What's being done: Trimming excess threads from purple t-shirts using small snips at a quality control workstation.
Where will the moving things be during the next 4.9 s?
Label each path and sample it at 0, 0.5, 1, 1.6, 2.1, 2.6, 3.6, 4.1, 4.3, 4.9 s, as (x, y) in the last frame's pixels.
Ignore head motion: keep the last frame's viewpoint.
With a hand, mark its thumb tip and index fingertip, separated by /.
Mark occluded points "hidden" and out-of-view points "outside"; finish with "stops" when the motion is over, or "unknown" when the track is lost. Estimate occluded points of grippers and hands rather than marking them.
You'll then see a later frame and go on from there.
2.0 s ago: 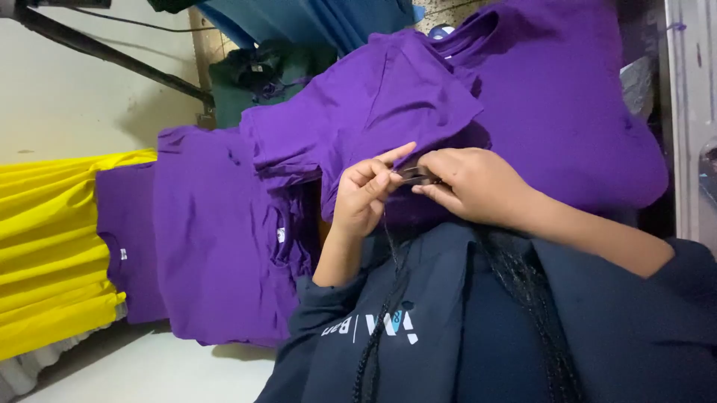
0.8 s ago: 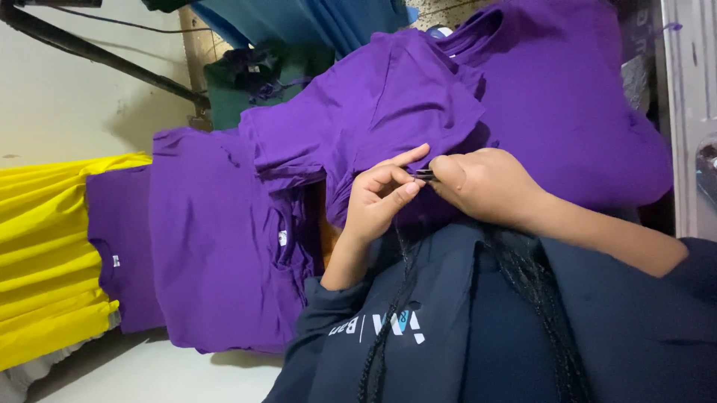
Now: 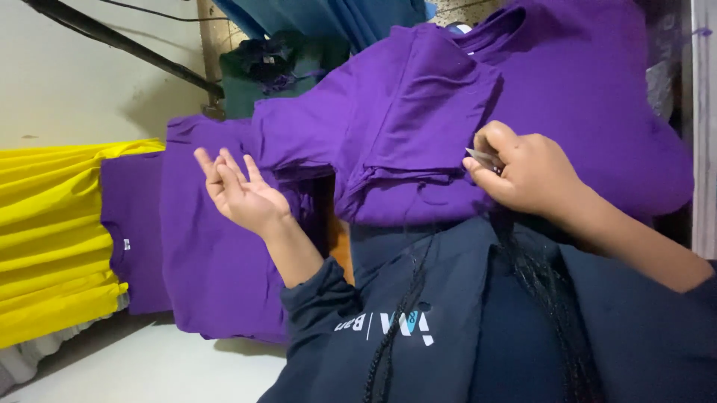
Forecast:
small metal thread snips: (486, 160) (482, 155) (494, 175) (455, 166) (448, 171) (490, 164) (477, 160) (396, 168) (336, 159) (324, 170)
stack of folded purple t-shirts: (499, 118) (514, 116) (501, 118) (508, 122) (502, 118) (506, 118) (499, 123) (466, 120) (461, 120) (439, 116)
left hand: (219, 168)/(220, 159) (448, 175)/(450, 159) (464, 173)/(472, 162) (443, 194)/(432, 187) (451, 197)/(440, 190) (275, 138)/(216, 136) (312, 390)/(360, 338) (336, 171)/(334, 180) (326, 168)/(330, 168) (310, 171)/(314, 178)
right hand: (471, 166)/(484, 150) (475, 165)/(481, 160) (472, 194)/(475, 191) (452, 176)/(457, 157) (452, 185)/(456, 168) (468, 171)/(476, 152) (464, 172)/(476, 159) (393, 189)/(398, 162) (335, 169)/(346, 157) (332, 171)/(341, 164)

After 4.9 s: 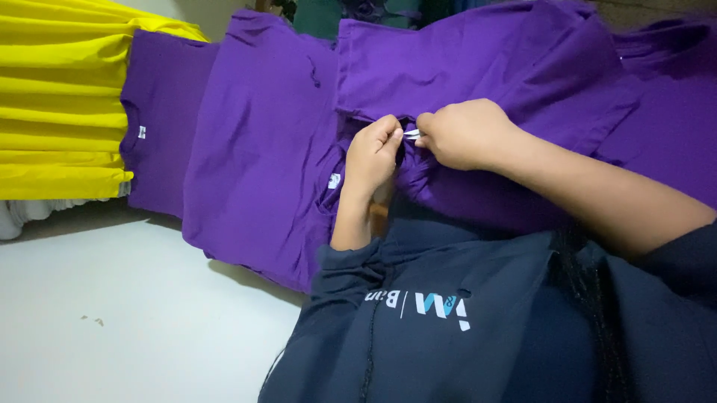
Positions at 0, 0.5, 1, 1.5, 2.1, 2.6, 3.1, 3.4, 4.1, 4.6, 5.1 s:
small metal thread snips: (414, 135) (408, 138) (417, 130) (414, 136) (415, 141) (427, 123) (421, 127) (417, 134) (411, 138) (424, 123) (428, 132)
left hand: (399, 131)/(400, 140) (399, 137)/(396, 144) (395, 131)/(396, 139) (397, 131)/(398, 139) (388, 127)/(390, 137) (412, 137)/(411, 134) (402, 129)/(405, 134) (400, 132)/(401, 135) (402, 136)/(400, 141) (420, 146)/(413, 138) (419, 147)/(418, 131)
right hand: (426, 140)/(434, 135) (424, 144)/(428, 141) (427, 135)/(439, 131) (422, 139)/(433, 131) (422, 143)/(432, 141) (436, 126)/(447, 121) (431, 132)/(441, 128) (427, 139)/(438, 133) (431, 145)/(430, 140) (431, 127)/(445, 124) (437, 133)/(444, 126)

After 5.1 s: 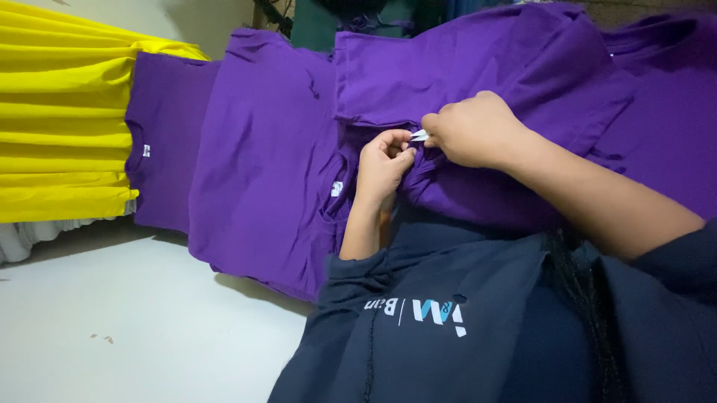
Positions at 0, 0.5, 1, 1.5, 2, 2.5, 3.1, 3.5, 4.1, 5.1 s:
small metal thread snips: (421, 137) (423, 139) (422, 144) (417, 143) (643, 145) (619, 166) (608, 169) (639, 181) (629, 209) (563, 178)
stack of folded purple t-shirts: (583, 127) (581, 127) (582, 127) (576, 127) (622, 137) (657, 140) (675, 140) (678, 144) (683, 152) (683, 150)
left hand: (413, 151)/(411, 136) (414, 156)/(415, 139) (412, 157)/(415, 140) (409, 157)/(413, 139) (532, 180)/(546, 172) (547, 160)/(550, 152) (572, 165)/(573, 161) (567, 165)/(565, 162) (592, 175)/(607, 174) (584, 200)/(580, 191)
right hand: (430, 137)/(437, 130) (431, 141)/(439, 133) (431, 147)/(438, 136) (428, 143)/(434, 137) (615, 161)/(621, 144) (597, 171)/(589, 154) (585, 173)/(579, 153) (613, 161)/(612, 156) (589, 209)/(592, 204) (563, 188)/(571, 174)

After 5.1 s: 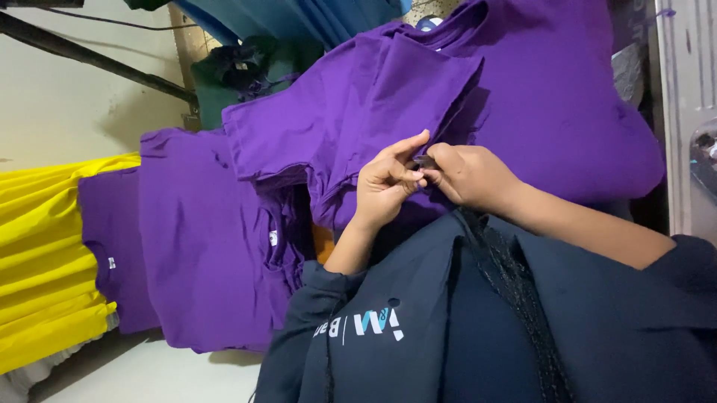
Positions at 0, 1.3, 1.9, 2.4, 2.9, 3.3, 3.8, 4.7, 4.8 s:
small metal thread snips: (425, 163) (449, 147) (472, 158) (452, 166) (420, 166) (422, 162) (448, 145) (445, 153) (455, 147)
left hand: (428, 180)/(423, 173) (414, 172)/(407, 165) (400, 152)/(407, 152) (412, 173)/(405, 172) (420, 188)/(415, 184) (422, 190)/(415, 185) (299, 152)/(246, 146) (414, 164)/(419, 162) (407, 158)/(414, 159)
right hand: (426, 172)/(431, 157) (438, 162)/(445, 157) (451, 190)/(454, 182) (433, 181)/(433, 161) (423, 177)/(428, 157) (423, 171)/(428, 158) (431, 166)/(440, 143) (430, 162)/(428, 161) (434, 156)/(433, 156)

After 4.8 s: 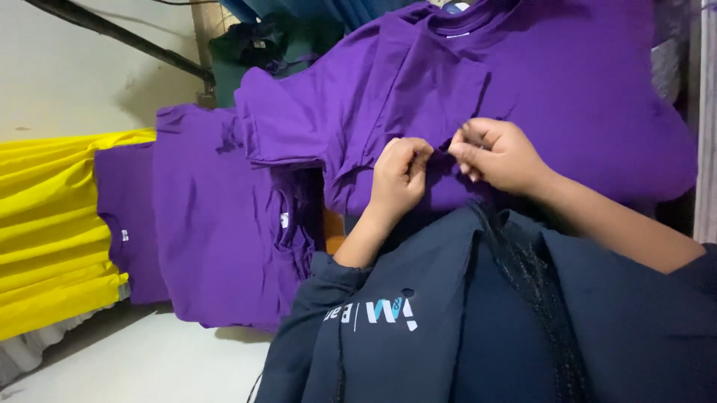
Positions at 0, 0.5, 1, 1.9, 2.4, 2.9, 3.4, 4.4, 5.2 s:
small metal thread snips: (475, 140) (481, 166) (447, 159) (438, 155) (555, 110) (661, 62) (569, 11) (644, 117) (615, 101)
stack of folded purple t-shirts: (504, 106) (505, 109) (503, 109) (505, 109) (501, 114) (481, 116) (481, 109) (473, 114) (473, 114)
left hand: (425, 149)/(432, 150) (439, 156)/(442, 151) (426, 169)/(420, 162) (433, 202)/(430, 187) (282, 130)/(204, 147) (351, 92)/(328, 83) (516, 121)/(528, 84) (397, 93)/(386, 106) outside
right hand: (453, 148)/(451, 148) (443, 171)/(454, 176) (440, 170)/(446, 147) (436, 167)/(446, 151) (525, 107)/(530, 93) (655, 97)/(670, 80) (592, 32)/(568, 1) (604, 141)/(622, 123) (584, 103)/(577, 90)

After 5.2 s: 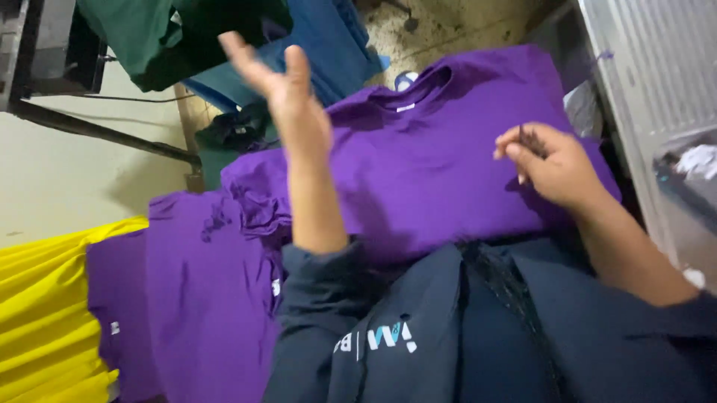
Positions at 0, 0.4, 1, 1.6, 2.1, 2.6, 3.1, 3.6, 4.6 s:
small metal thread snips: (531, 143) (396, 247) hidden hidden hidden hidden outside (513, 201) (535, 45)
stack of folded purple t-shirts: (431, 162) (438, 170) (420, 150) (434, 49) (442, 89) (445, 164) (455, 168) (424, 172) (435, 164)
left hand: (300, 47)/(225, 35) (321, 255)/(322, 273) (298, 253)/(318, 248) (379, 205)/(403, 193) (297, 184)/(285, 159) (288, 242)/(284, 224) (314, 226)/(295, 194) (316, 238)/(305, 209) (465, 164)/(471, 134)
right hand: (509, 148)/(500, 138) (391, 253)/(384, 247) (303, 262)/(305, 260) (482, 107)/(489, 79) (661, 143)/(675, 142) (625, 196)/(654, 178) outside unknown

